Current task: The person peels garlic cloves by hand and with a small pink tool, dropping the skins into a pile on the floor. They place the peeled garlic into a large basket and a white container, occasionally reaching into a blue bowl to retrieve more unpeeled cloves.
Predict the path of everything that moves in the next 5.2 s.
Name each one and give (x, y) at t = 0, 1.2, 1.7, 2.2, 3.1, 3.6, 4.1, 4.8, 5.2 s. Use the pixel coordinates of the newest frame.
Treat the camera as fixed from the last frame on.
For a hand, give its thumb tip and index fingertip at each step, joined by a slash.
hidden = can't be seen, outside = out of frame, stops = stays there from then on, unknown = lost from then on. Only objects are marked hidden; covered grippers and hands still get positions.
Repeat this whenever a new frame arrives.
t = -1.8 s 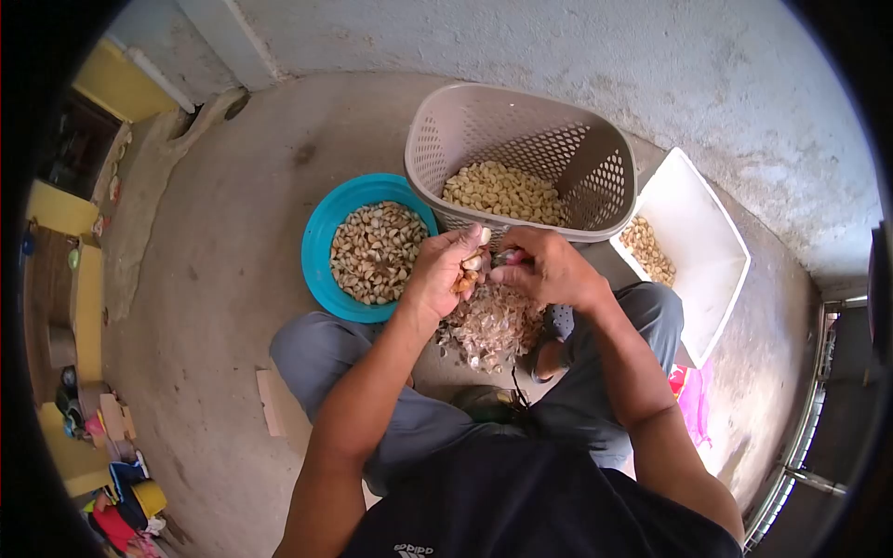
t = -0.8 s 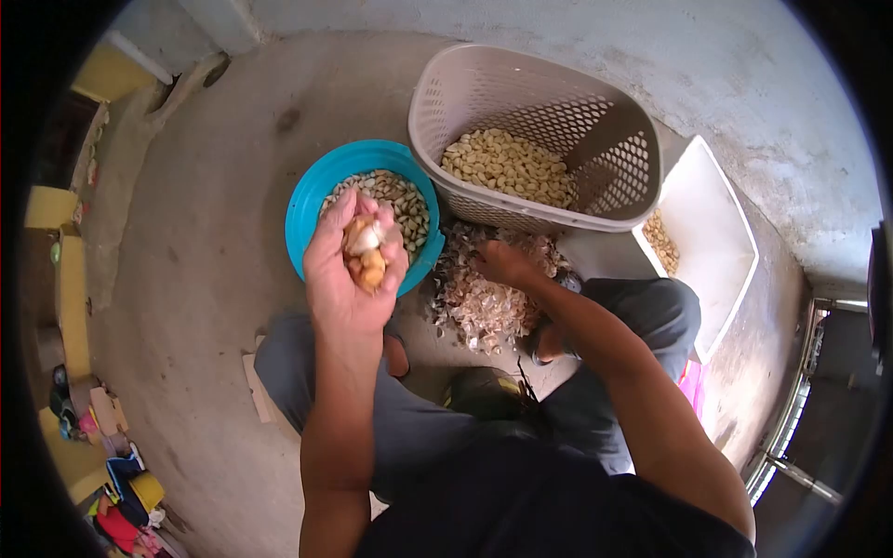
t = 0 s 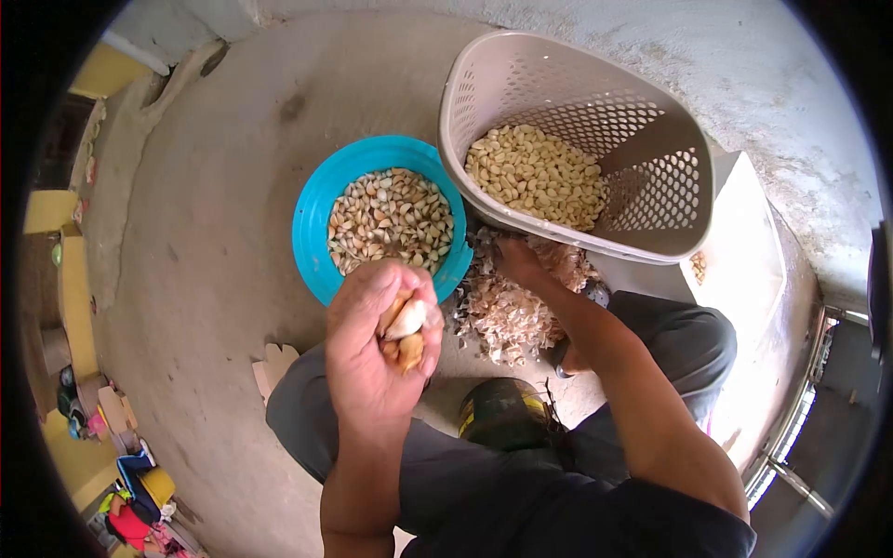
handful of garlic cloves: (402, 329) (543, 338) (550, 350) (546, 346) stops
plump white garlic clove: (407, 318) (545, 327) (557, 338) (556, 335) (556, 330) hidden hidden (548, 327) (551, 328)
left hand: (373, 271)/(402, 280) (555, 288)/(561, 294) (581, 305)/(575, 298) (569, 306)/(567, 302) (572, 299)/(571, 298) (565, 300)/(564, 300) (564, 298)/(564, 304) (560, 293)/(562, 297) (560, 301)/(563, 301)
right hand: (493, 252)/(495, 247) (582, 312)/(581, 302) (583, 307)/(585, 291) (592, 320)/(589, 304) (579, 307)/(578, 285) (586, 318)/(582, 300) (580, 311)/(577, 294) (576, 300)/(572, 280) (580, 298)/(569, 281)

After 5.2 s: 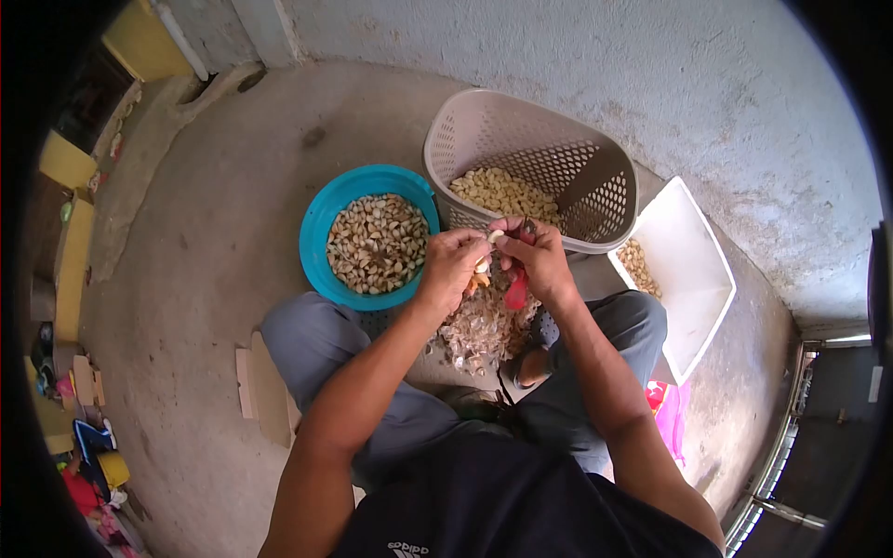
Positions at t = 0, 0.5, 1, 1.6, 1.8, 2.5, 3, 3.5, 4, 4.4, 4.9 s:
small pink knife: (520, 266) (524, 275) (534, 268) (534, 256) (535, 253) (535, 239) (537, 241) (536, 269) (496, 264) (524, 255) (524, 254)
plump white garlic clove: (483, 265) (482, 264) (481, 263) (485, 267) (485, 272) (480, 268) (478, 265) (476, 259) (480, 251) (485, 245) (492, 233)
left hand: (488, 242)/(492, 246) (489, 245)/(492, 251) (486, 239)/(489, 243) (495, 246)/(496, 253) (493, 250)/(497, 252) (492, 245)/(499, 249) (490, 237)/(495, 242) (479, 231)/(489, 239) (479, 234)/(483, 248) (480, 229)/(498, 235) (485, 222)/(500, 228)
right hand: (500, 237)/(494, 229) (496, 248)/(488, 245) (515, 229)/(511, 225) (534, 226)/(533, 210) (503, 255)/(503, 242) (518, 248)/(522, 238) (521, 247)/(520, 234) (511, 249)/(506, 233) (498, 278)/(494, 255) (497, 245)/(494, 242) (502, 232)/(499, 225)

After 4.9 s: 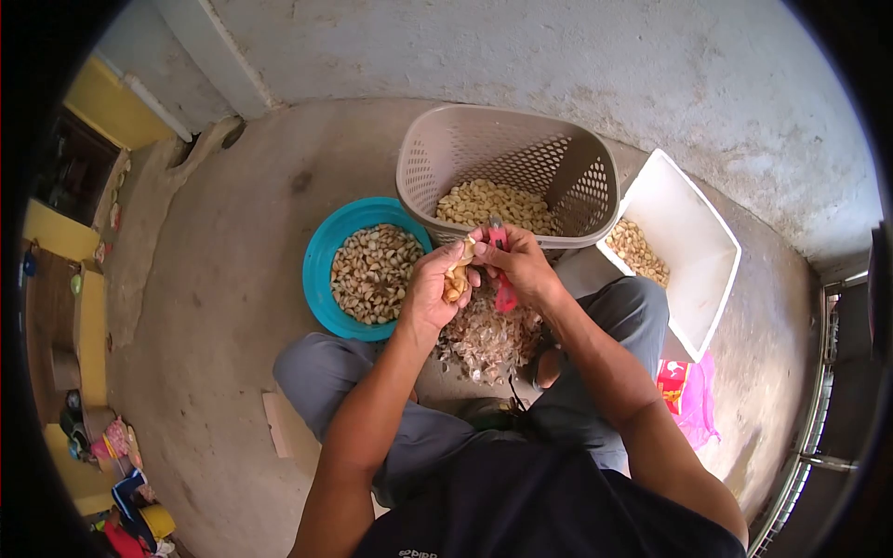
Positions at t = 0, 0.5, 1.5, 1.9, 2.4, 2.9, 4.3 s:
small pink knife: (501, 264) (490, 250) hidden hidden (471, 268) (462, 268) (486, 270)
handful of garlic cloves: (455, 283) (453, 287) (450, 291) (445, 300) (445, 303) (441, 303) (456, 307)
plump white garlic clove: (466, 250) (467, 257) (463, 272) (455, 280) hidden hidden (470, 283)
left hand: (457, 240)/(474, 243) (460, 249)/(471, 248) (459, 258)/(468, 254) (450, 265)/(457, 263) (449, 267)/(459, 263) (443, 276)/(451, 263) (462, 271)/(471, 267)
right hand: (475, 247)/(472, 240) (475, 259)/(492, 249) (470, 267)/(493, 261) (464, 274)/(480, 268) (458, 280)/(477, 269) (451, 282)/(470, 270) (475, 283)/(495, 266)

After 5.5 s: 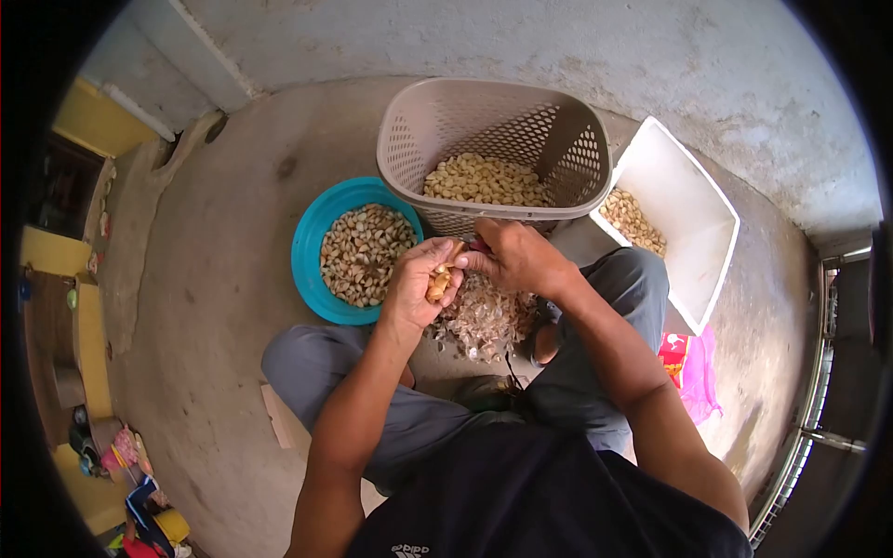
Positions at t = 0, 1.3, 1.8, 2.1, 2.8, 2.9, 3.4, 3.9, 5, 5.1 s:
small pink knife: (477, 246) (451, 250) (470, 253) (467, 251) (477, 263) (480, 261) (477, 265) hidden (496, 246) (491, 239)
plump white garlic clove: (453, 252) hidden (452, 259) (453, 264) (462, 270) (463, 267) hidden hidden (454, 253) (459, 260)
left hand: (442, 241)/(455, 244) (430, 254)/(439, 245) (443, 251)/(450, 254) (445, 253)/(455, 256) (451, 258)/(460, 259) (452, 257)/(462, 257) (454, 261)/(464, 261) (449, 265)/(461, 259) (439, 243)/(452, 251) (446, 245)/(460, 254)
right hand: (463, 260)/(486, 244) (443, 263)/(461, 254) (452, 271)/(474, 258) (450, 267)/(471, 259) (460, 280)/(489, 264) (461, 277)/(490, 262) (466, 282)/(492, 268) (466, 277)/(486, 265) (472, 266)/(473, 246) (471, 260)/(471, 238)

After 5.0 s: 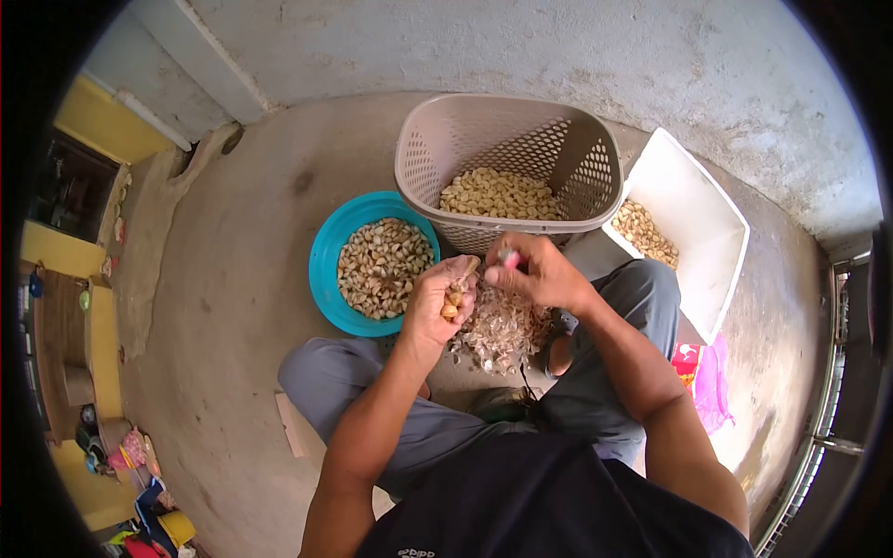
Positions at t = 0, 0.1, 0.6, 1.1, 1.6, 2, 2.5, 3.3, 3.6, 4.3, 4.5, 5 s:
small pink knife: (511, 259) (506, 253) (512, 244) (508, 258) (499, 275) (510, 281) (523, 265) (516, 257) hidden hidden hidden (507, 265)
handful of garlic cloves: (451, 304) (457, 306) (463, 300) (472, 302) (458, 299) (462, 299) (437, 290) (468, 304) (466, 303) (464, 296) stops
plump white garlic clove: (470, 266) (475, 273) (483, 265) (481, 269) (469, 263) (477, 263) (491, 251) (487, 253) (481, 257) (479, 257) stops
left hand: (456, 257)/(469, 264) (462, 258)/(476, 267) (474, 255)/(481, 269) (483, 268)/(485, 273) (463, 260)/(465, 267) (469, 259)/(470, 264) (445, 253)/(452, 254) (483, 258)/(482, 260) (473, 258)/(476, 262) (470, 254)/(470, 262) (468, 256)/(469, 261) (461, 258)/(463, 267)
right hand: (488, 279)/(489, 259) (488, 273)/(487, 252) (499, 257)/(511, 244) (488, 256)/(503, 253) (472, 244)/(477, 252) (483, 249)/(480, 258) (496, 245)/(488, 243) (492, 263)/(491, 252) (491, 267)/(486, 252) (485, 264)/(484, 251) (483, 265)/(486, 250) (475, 264)/(481, 254)

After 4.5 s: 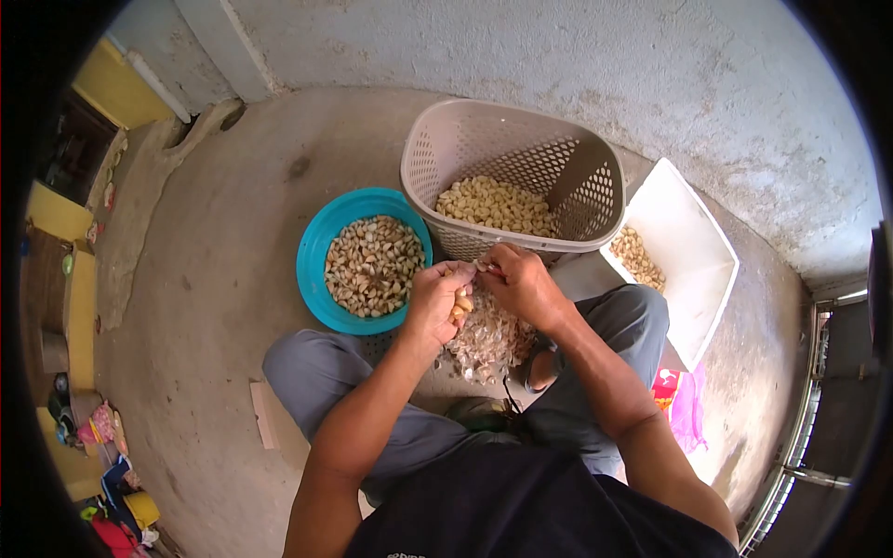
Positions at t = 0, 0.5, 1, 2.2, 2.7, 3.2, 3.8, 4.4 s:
small pink knife: hidden (509, 279) (506, 286) hidden (514, 274) (514, 277) (492, 257) hidden
handful of garlic cloves: (462, 304) (458, 305) (450, 305) (454, 295) stops
left hand: (470, 266)/(470, 271) (464, 267)/(465, 277) (460, 265)/(462, 272) (460, 247)/(466, 260) (464, 251)/(471, 260) (454, 250)/(465, 255) (463, 255)/(471, 259) (466, 255)/(472, 259)
right hand: (485, 277)/(490, 262) (478, 275)/(485, 265) (474, 273)/(473, 262) (466, 289)/(466, 276) (485, 248)/(487, 248) (495, 256)/(488, 248) (479, 266)/(487, 258) (478, 266)/(496, 261)

